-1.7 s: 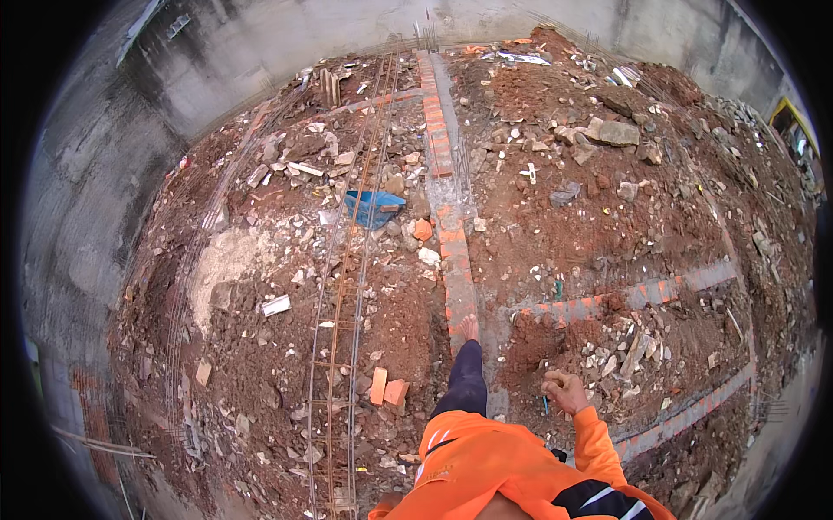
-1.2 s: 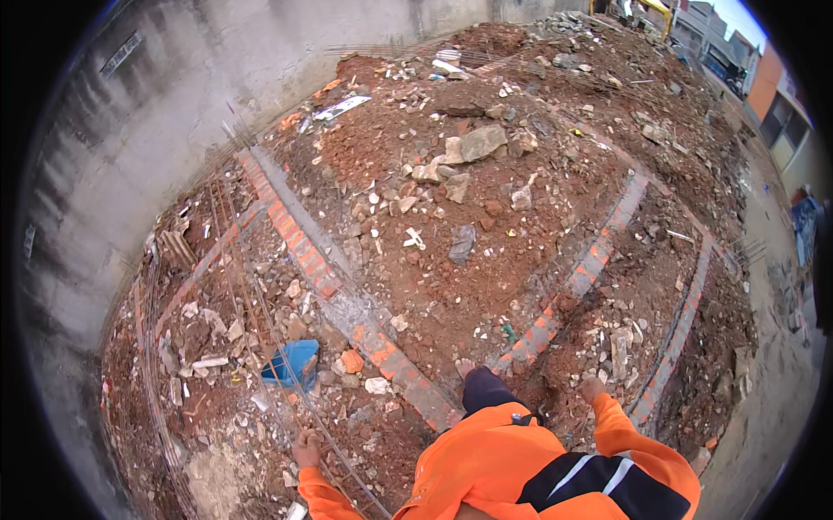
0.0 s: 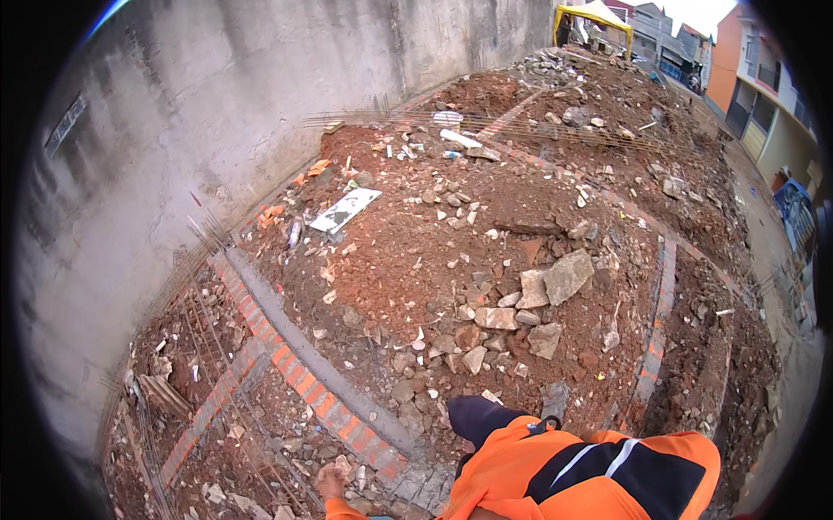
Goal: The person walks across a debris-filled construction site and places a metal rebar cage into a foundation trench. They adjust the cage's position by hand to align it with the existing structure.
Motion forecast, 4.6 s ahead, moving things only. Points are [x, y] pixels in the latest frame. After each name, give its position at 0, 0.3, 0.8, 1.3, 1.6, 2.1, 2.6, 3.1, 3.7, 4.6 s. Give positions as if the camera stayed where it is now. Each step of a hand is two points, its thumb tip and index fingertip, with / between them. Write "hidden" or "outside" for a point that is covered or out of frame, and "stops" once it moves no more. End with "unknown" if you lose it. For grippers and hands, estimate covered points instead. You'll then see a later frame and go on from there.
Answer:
long rusty rebar cage: [241, 416] [241, 416] [241, 416] [241, 416] [241, 416] [241, 416] [241, 416] [241, 416] [241, 416] [220, 339]
left hand: [334, 462]/[338, 460] [353, 438]/[356, 437] [384, 489]/[389, 492] [197, 423]/[200, 422] [238, 408]/[242, 409] [205, 366]/[207, 366] [206, 343]/[208, 344] [179, 289]/[181, 290] [234, 247]/[237, 247] [239, 230]/[243, 231]
right hand: [574, 441]/[580, 437] [535, 356]/[539, 350] [314, 310]/[314, 306] [320, 331]/[329, 325] [313, 307]/[321, 304] [229, 250]/[232, 249] [267, 247]/[272, 248] [225, 228]/[229, 229] [188, 277]/[193, 273] [192, 271]/[196, 272]

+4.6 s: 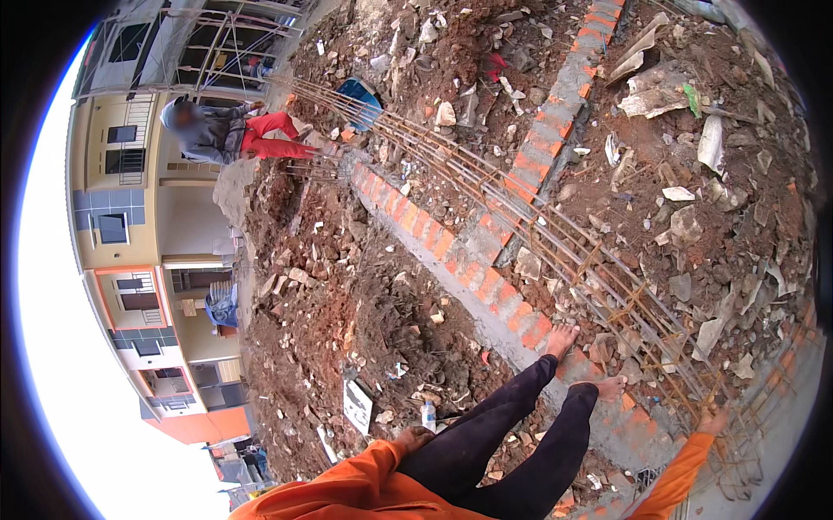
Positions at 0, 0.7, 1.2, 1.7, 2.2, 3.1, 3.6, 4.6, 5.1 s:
long rusty rebar cage: [534, 221] [540, 220] [524, 215] [484, 246] [423, 386] [513, 479] [468, 423] [366, 310] [370, 304]
left hand: [429, 439]/[435, 437] [434, 433]/[438, 433] [436, 434]/[439, 435] [450, 405]/[458, 408] [339, 300]/[396, 296] [365, 265]/[389, 269] [357, 303]/[370, 302] [373, 311]/[373, 316] [377, 313]/[379, 319]
right hand: [728, 400]/[724, 399] [721, 407]/[719, 405] [721, 412]/[716, 410] [704, 485]/[699, 482] unknown

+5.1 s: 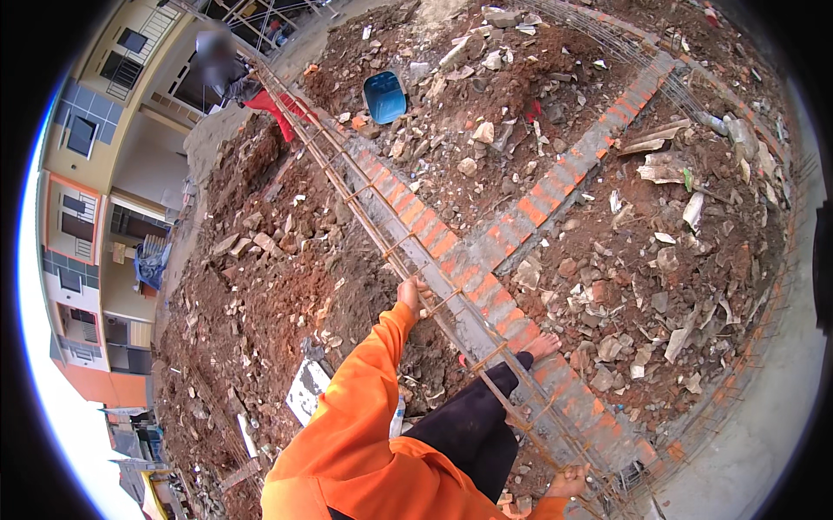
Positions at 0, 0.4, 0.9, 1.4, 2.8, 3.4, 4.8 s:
long rusty rebar cage: [416, 266] [414, 274] [451, 312] [533, 388] [580, 414] [584, 404] [591, 423]
left hand: [416, 279]/[418, 284] [418, 288]/[421, 290] [404, 280]/[404, 279] [529, 375]/[539, 347] [541, 399]/[554, 371] [561, 398]/[570, 370] [558, 390]/[550, 375]
right hand: [585, 469]/[589, 461] [576, 465]/[582, 463] [562, 453]/[566, 448] [557, 443]/[561, 439] [575, 418]/[580, 416] [592, 456]/[588, 448] [611, 481]/[611, 478]

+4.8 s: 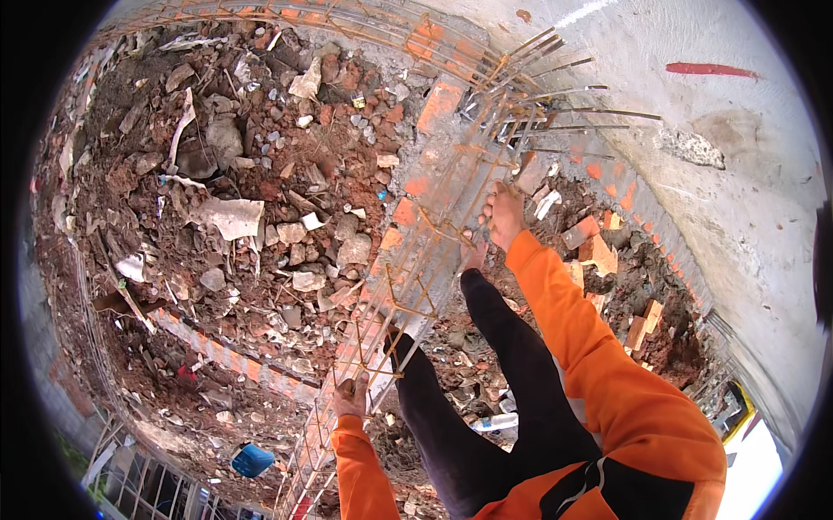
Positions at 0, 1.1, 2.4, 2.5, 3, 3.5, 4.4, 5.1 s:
long rusty rebar cage: [391, 318] [423, 269] [419, 264] [422, 260] [432, 265] [424, 266] stops
left hand: [366, 378]/[354, 397] [455, 281]/[414, 278] [460, 276]/[421, 279] [464, 272]/[424, 273] [469, 280]/[437, 283] [447, 259]/[432, 288] [434, 243]/[424, 266] [433, 233]/[423, 260]
right hand: [498, 185]/[492, 185] [496, 185]/[492, 187] [544, 108]/[553, 104] [542, 105]/[539, 95] [530, 99]/[532, 105] [537, 96]/[537, 101] [516, 99]/[522, 100] [512, 87]/[518, 97]

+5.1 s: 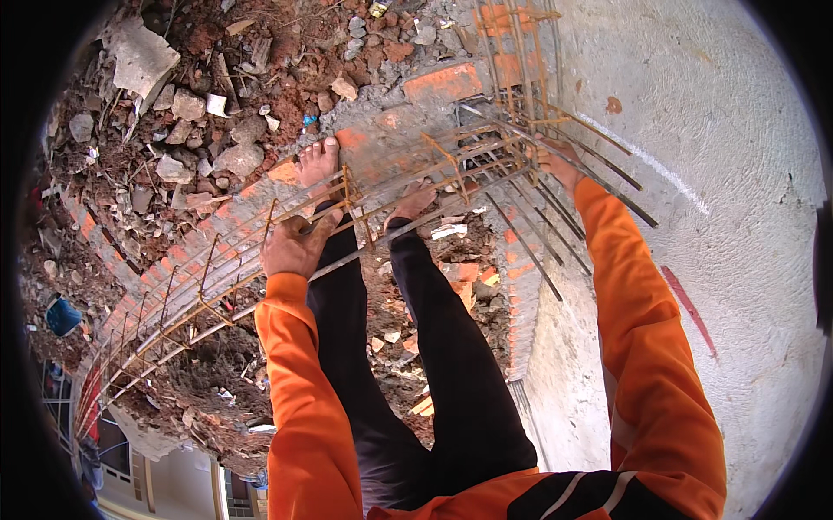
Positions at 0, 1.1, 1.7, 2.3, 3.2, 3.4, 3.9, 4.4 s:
long rusty rebar cage: [306, 237] [304, 233] [302, 245] [300, 283] [306, 362] [303, 358] [294, 358] [295, 376]
long rebar cage with hooked ends: [518, 55] [530, 48] [562, 64] [649, 70] [792, 155] [787, 152] [779, 132] [778, 146]
left hand: [337, 218]/[305, 229] [336, 227]/[304, 248] [337, 239]/[301, 257] [333, 283]/[291, 301] [337, 372]/[289, 381] [332, 373]/[285, 386] [317, 372]/[273, 379] [320, 395]/[274, 400]
right hand: [535, 136]/[527, 145] [538, 157]/[543, 161] [575, 183]/[571, 181] [652, 230]/[646, 249] [709, 281]/[704, 298] [707, 280]/[701, 298] [702, 277]/[690, 296] [707, 271]/[698, 293]

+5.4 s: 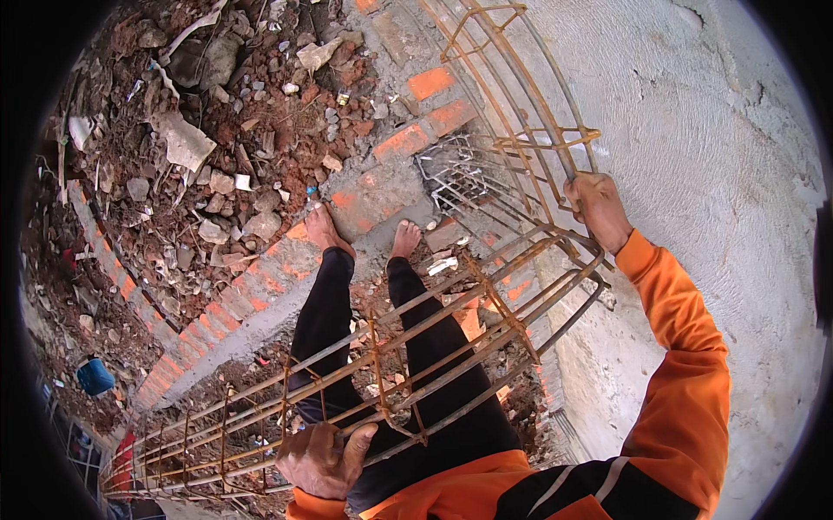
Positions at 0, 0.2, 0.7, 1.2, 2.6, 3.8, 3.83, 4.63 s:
long rusty rebar cage: [338, 403] [342, 403] [352, 395] [346, 388] [352, 349] [355, 333] stops
long rebar cage with hooked ends: [514, 71] [513, 71] [517, 77] [531, 75] stops
left hand: [374, 429]/[334, 445] [380, 432]/[339, 449] [383, 415]/[343, 435] [366, 408]/[327, 427] [399, 345]/[367, 364] [398, 338]/[369, 358] stops
right hand: [572, 185]/[572, 203] [572, 182]/[575, 198] [568, 175]/[569, 195] [587, 175]/[588, 196] [597, 183]/[600, 204] [584, 181]/[586, 200] stops

